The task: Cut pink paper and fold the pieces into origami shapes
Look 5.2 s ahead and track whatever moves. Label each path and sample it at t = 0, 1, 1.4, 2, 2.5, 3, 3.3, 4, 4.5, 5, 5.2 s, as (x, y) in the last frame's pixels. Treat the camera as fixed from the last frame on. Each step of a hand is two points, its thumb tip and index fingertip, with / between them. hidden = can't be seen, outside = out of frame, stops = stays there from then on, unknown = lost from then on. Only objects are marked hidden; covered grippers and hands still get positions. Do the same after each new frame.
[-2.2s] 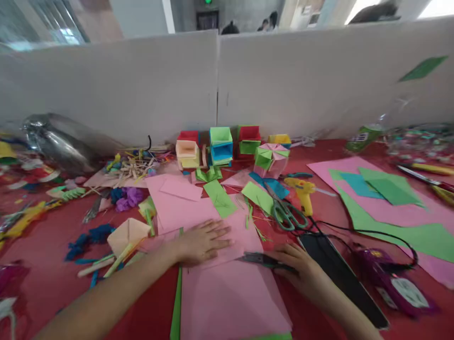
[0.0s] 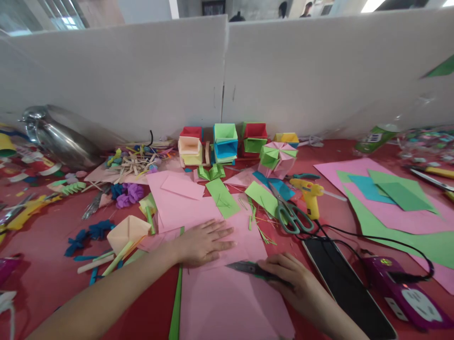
dark utility knife: (260, 272) (242, 274) (226, 277) (277, 220) (275, 223) stops
creased pink paper square: hidden (236, 246) (236, 245) (223, 242) (218, 244) (225, 248) (236, 217) (221, 229) (219, 267) (223, 256) (226, 256)
pink paper strip: hidden hidden hidden (200, 223) (212, 203) (231, 204) stops
right hand: (269, 276)/(256, 265) (252, 278)/(237, 268) (239, 284)/(224, 273) (284, 231)/(279, 219) (237, 246)/(231, 232) (229, 255)/(229, 260) (251, 202)/(248, 216) (239, 229)/(224, 217) (240, 297)/(227, 289) (247, 261)/(247, 270) (245, 256)/(242, 257)

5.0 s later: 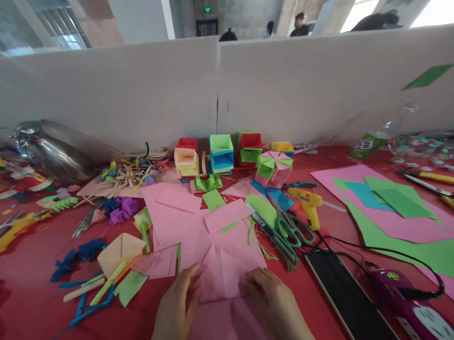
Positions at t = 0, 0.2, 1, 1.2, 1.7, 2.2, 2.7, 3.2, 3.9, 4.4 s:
creased pink paper square: (221, 276) (225, 275) (219, 282) (222, 284) (225, 287) (222, 277) (227, 278) stops
left hand: (197, 286)/(201, 266) (210, 300)/(226, 282) (217, 332)/(219, 311) (198, 312)/(210, 287) (199, 291)/(194, 263) (226, 314)/(236, 297) (228, 315)/(235, 296) (219, 312)/(228, 288) (227, 329)/(231, 289) outside/(233, 291)
right hand: (247, 280)/(248, 291) (245, 274)/(242, 275) (251, 315)/(236, 305) (255, 303)/(239, 304) (249, 284)/(255, 300) (250, 271)/(247, 258) (250, 279)/(239, 265) stops

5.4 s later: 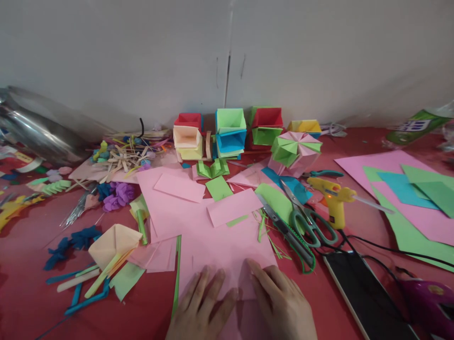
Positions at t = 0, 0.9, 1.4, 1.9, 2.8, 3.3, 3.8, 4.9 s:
left hand: (231, 333)/(236, 290) (228, 322)/(237, 290) (232, 339)/(237, 289) (232, 339)/(240, 295) outside/(233, 288) outside/(238, 292) (232, 336)/(240, 291) (230, 332)/(240, 291)
right hand: (255, 281)/(248, 262) (256, 281)/(249, 261) (256, 280)/(248, 262) (257, 280)/(249, 260) (257, 281)/(250, 259) (259, 281)/(250, 259) (253, 311)/(242, 293) unknown

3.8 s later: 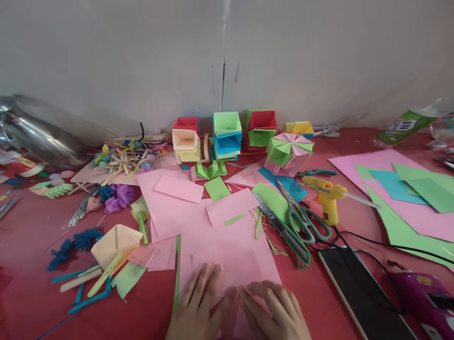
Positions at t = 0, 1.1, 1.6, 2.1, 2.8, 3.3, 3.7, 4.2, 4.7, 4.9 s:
left hand: (231, 331)/(238, 287) (229, 327)/(238, 287) (231, 332)/(238, 288) (229, 331)/(238, 289) (197, 334)/(197, 292) outside/(221, 292) (213, 318)/(217, 293) (208, 316)/(218, 294) outside/(219, 296) outside/(204, 297)

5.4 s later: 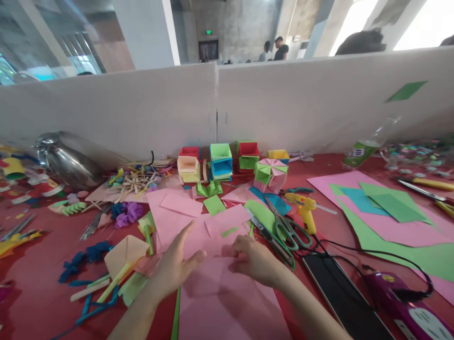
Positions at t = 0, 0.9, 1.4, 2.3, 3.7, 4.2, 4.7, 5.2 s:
creased pink paper square: (213, 247) (206, 228) (218, 257) (232, 277) (251, 268) (218, 239) (220, 225) (215, 232)
left hand: (203, 247)/(194, 220) (203, 229)/(208, 236) (214, 235)/(216, 253) (231, 261)/(214, 272) (206, 239)/(211, 257) (209, 233)/(211, 248) (218, 241)/(220, 243) (208, 230)/(215, 233)
right hand: (233, 261)/(239, 258) (227, 238)/(231, 248) (225, 239)/(235, 252) (227, 249)/(228, 254) (255, 223)/(257, 236) (229, 240)/(230, 238) (226, 238)/(228, 238) (224, 247)/(226, 226)

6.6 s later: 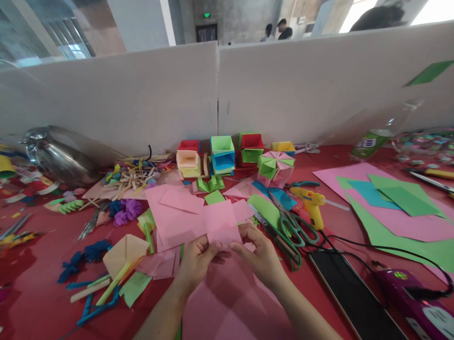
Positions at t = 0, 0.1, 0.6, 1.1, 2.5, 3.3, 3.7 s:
creased pink paper square: (222, 227) (221, 224) (221, 227) (221, 227) (226, 238) (224, 241) (221, 241)
left hand: (222, 240)/(227, 238) (221, 238)/(225, 235) (219, 237)/(225, 234) (218, 236)/(224, 236) (220, 240)/(225, 238) (214, 233)/(221, 236) (207, 233)/(220, 233)
right hand: (230, 239)/(241, 247) (232, 236)/(242, 246) (233, 237)/(242, 246) (232, 235)/(243, 246) (229, 239)/(232, 245) (228, 245)/(223, 248) (225, 247)/(219, 242)

